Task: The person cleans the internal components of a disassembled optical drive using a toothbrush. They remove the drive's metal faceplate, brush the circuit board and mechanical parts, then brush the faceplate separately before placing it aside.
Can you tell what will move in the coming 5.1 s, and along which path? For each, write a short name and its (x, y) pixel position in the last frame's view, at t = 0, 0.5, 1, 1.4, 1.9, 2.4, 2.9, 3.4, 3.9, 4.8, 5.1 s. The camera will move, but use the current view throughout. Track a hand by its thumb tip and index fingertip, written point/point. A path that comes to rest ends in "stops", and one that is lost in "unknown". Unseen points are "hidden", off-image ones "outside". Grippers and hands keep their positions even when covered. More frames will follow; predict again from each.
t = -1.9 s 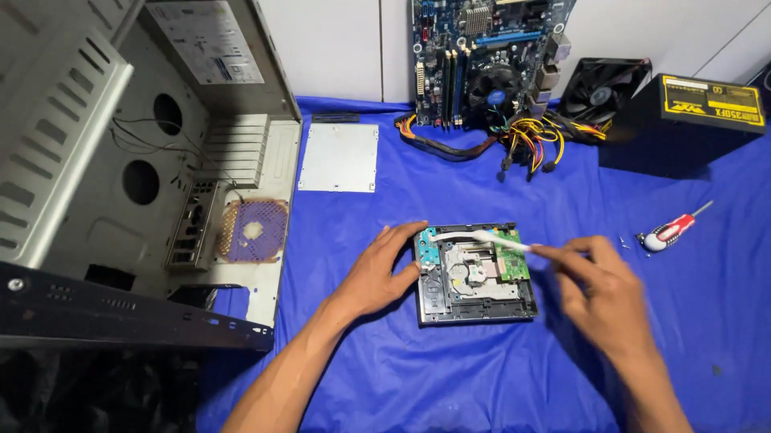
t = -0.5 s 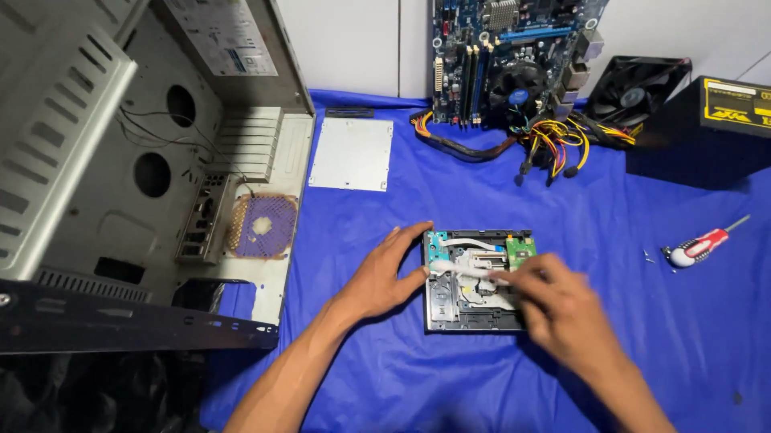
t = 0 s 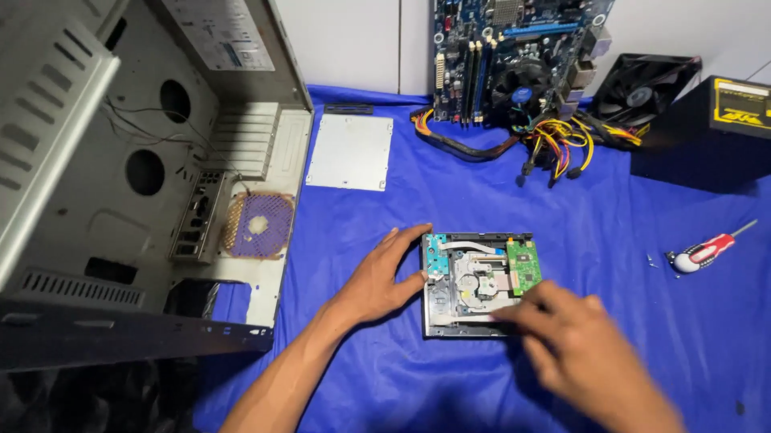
white and pink toothbrush: (484, 318) (587, 329) (558, 304) (559, 258) (547, 251) (495, 237) (449, 288) (441, 269) (450, 308) (460, 332) (530, 326)
right hand: (524, 342)/(491, 315) (630, 356)/(606, 337) (598, 320)/(572, 304) (596, 280)/(572, 263) (592, 278)/(559, 255) (535, 255)/(507, 239) (440, 341)/(448, 293) (433, 314)/(440, 275) (444, 359)/(453, 317) (469, 383)/(466, 337) (596, 363)/(543, 324)

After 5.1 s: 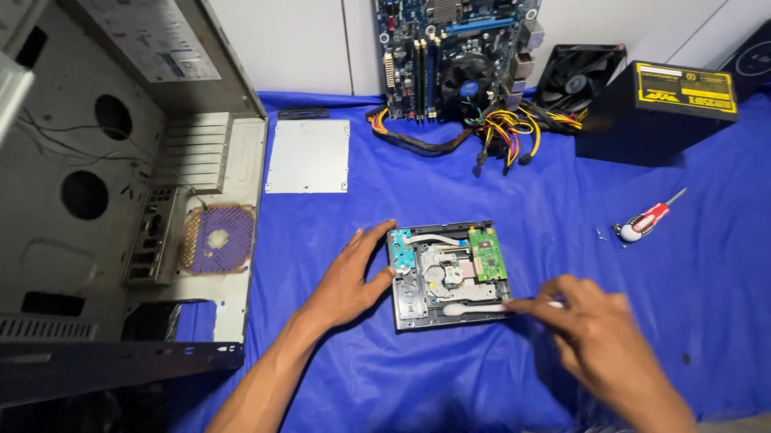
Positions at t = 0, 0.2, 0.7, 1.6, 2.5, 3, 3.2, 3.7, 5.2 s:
white and pink toothbrush: (496, 308) (510, 315) (535, 283) (536, 225) (529, 245) (518, 245) (492, 268) (475, 294) (529, 236)
silver metal drive cover plate: (308, 156) (308, 156) (308, 156) (308, 156) (326, 162) (400, 188) (416, 195) (440, 207) (504, 293)
opened optical drive: (449, 277) (451, 277) (455, 277) (464, 283) stops
left hand: (392, 269)/(393, 223) (393, 269)/(394, 224) (395, 270)/(396, 224) (378, 243)/(378, 205) (350, 175)/(274, 137) (371, 200)/(361, 182) (385, 220)/(375, 188) (396, 236)/(393, 200) (458, 275)/(464, 280)
right hand: (559, 335)/(507, 304) (569, 334)/(526, 316) (567, 302)/(548, 284) (570, 250)/(554, 228) (556, 262)/(542, 243) (550, 266)/(540, 250) (529, 290)/(509, 275) (507, 333)/(493, 313) (569, 261)/(555, 242)

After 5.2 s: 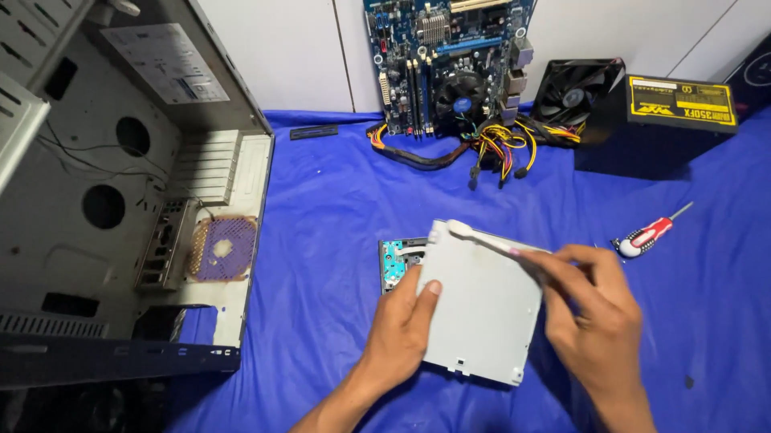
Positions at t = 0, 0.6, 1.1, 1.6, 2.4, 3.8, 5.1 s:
white and pink toothbrush: (504, 247) (532, 305) (638, 312) (511, 314) (478, 325) (546, 251) (484, 286)
silver metal drive cover plate: (479, 303) (410, 237) (490, 313) (434, 257) (405, 238) (452, 278) (445, 275)
left hand: (435, 284)/(443, 289) (358, 243)/(374, 234) (471, 314)/(482, 318) (389, 275)/(410, 246) (346, 257)/(387, 223) (387, 276)/(424, 259) (386, 269)/(419, 273)
right hand: (544, 272)/(528, 253) (552, 318)/(532, 304) (554, 324)/(537, 279) (498, 321)/(521, 274) (514, 353)/(489, 336) (575, 285)/(558, 258) (507, 311)/(479, 291)

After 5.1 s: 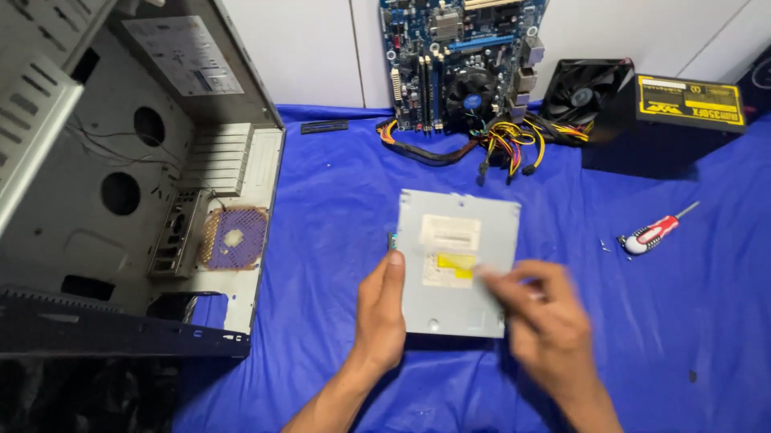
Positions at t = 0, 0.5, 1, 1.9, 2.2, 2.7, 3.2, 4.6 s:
white and pink toothbrush: (492, 275) (513, 260) (493, 273) (511, 267) (514, 244) (546, 261) (507, 234) (423, 268)
silver metal drive cover plate: (454, 263) (356, 200) (360, 200) (351, 193) stops
opened optical drive: (394, 244) (394, 244) (394, 244) (446, 276) (447, 260) (445, 252) (445, 248) (447, 246)
left hand: (396, 257)/(427, 262) (310, 200)/(335, 197) (335, 201)/(328, 176) (408, 248)/(402, 232) (408, 234)/(401, 222) (402, 241)/(392, 207) (412, 266)/(393, 205) (408, 265)/(395, 203)
right hand: (514, 300)/(486, 280) (545, 293)/(530, 266) (495, 315)/(495, 282) (537, 298)/(522, 273) (541, 271)/(525, 246) (578, 274)/(560, 265) (546, 250)/(522, 238) (417, 317)/(421, 275)

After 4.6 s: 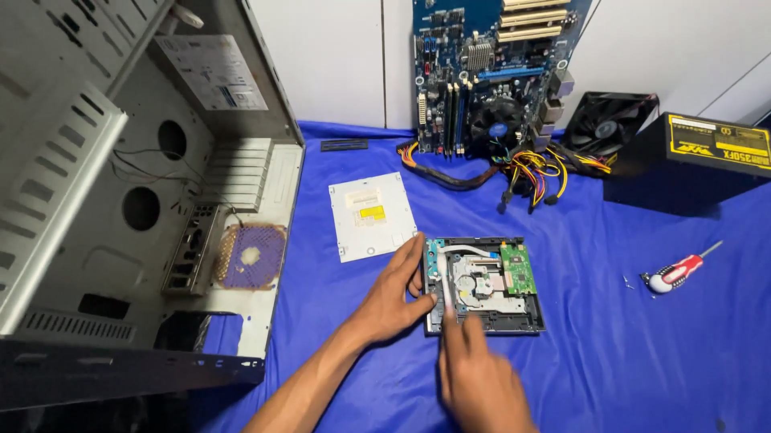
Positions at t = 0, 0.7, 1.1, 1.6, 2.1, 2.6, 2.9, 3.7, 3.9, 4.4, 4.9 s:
white and pink toothbrush: (448, 301) (446, 317) (535, 290) (564, 310) (571, 273) (554, 253) (550, 248) (499, 246) (558, 271) (575, 296) (506, 309)
right hand: (441, 352)/(446, 308) (452, 365)/(450, 326) (540, 332)/(538, 298) (601, 330)/(583, 316) (594, 283)/(580, 273) (574, 263)/(564, 253) (570, 257)/(558, 248) (525, 257)/(514, 248) (585, 288)/(572, 271) (603, 312)/(593, 299) (522, 347)/(514, 313)

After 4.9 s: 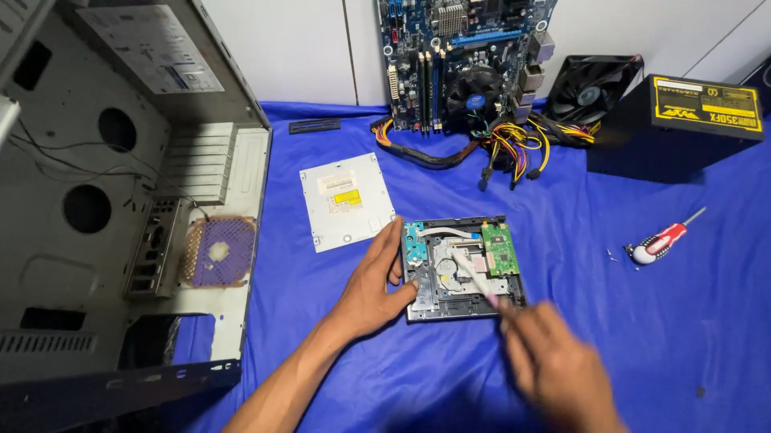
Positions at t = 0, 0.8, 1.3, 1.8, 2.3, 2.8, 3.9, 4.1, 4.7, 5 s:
white and pink toothbrush: (488, 292) (474, 309) (551, 300) (545, 256) (550, 242) (558, 282) (555, 286) (547, 292) (539, 258) (546, 243)
right hand: (505, 331)/(496, 296) (479, 343)/(478, 315) (573, 330)/(564, 308) (563, 276)/(553, 259) (571, 253)/(559, 241) (581, 296)/(568, 283) (580, 302)/(563, 289) (573, 307)/(556, 295) (559, 269)/(546, 257) (570, 259)/(556, 243)

